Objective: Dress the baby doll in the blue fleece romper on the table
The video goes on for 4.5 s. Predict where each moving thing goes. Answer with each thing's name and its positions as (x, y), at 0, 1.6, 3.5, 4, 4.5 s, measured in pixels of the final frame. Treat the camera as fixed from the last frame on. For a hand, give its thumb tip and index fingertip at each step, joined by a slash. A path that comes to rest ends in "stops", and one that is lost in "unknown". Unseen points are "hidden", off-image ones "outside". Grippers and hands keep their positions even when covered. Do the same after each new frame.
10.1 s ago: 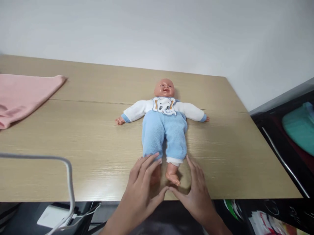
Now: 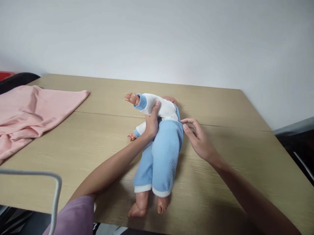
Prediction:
baby doll in white outfit: (164, 132) (177, 146) outside outside outside
blue fleece romper: (163, 151) (175, 158) outside outside outside
left hand: (161, 101)/(164, 101) (167, 123)/(164, 123) outside unknown
right hand: (183, 125)/(181, 123) (195, 142)/(198, 129) outside unknown

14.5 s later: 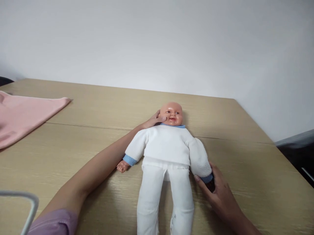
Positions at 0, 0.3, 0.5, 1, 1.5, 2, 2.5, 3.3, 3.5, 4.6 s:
baby doll in white outfit: (167, 160) (166, 160) (167, 160) (167, 160) (167, 159) (167, 158) (166, 159) (170, 185) stops
left hand: (166, 118)/(168, 110) (166, 117)/(169, 111) (166, 117)/(168, 111) (166, 116)/(167, 110) (166, 115)/(165, 108) (167, 115)/(165, 108) (168, 119)/(163, 104) unknown
right hand: (197, 175)/(201, 163) (197, 175)/(200, 163) (196, 175)/(200, 163) (198, 175)/(206, 158) (198, 175)/(207, 157) (198, 174)/(203, 158) (201, 173)/(208, 157) outside outside unknown

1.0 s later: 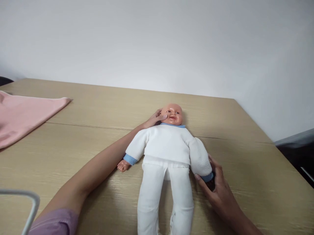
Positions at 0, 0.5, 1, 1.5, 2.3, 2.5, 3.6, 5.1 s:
baby doll in white outfit: (167, 160) (167, 159) (167, 158) (166, 159) (171, 184) stops
left hand: (166, 116)/(167, 110) (167, 115)/(165, 108) (167, 115)/(165, 108) (168, 119)/(163, 104) unknown
right hand: (198, 174)/(206, 157) (198, 174)/(207, 157) (198, 173)/(203, 157) (201, 172)/(208, 157) outside outside unknown

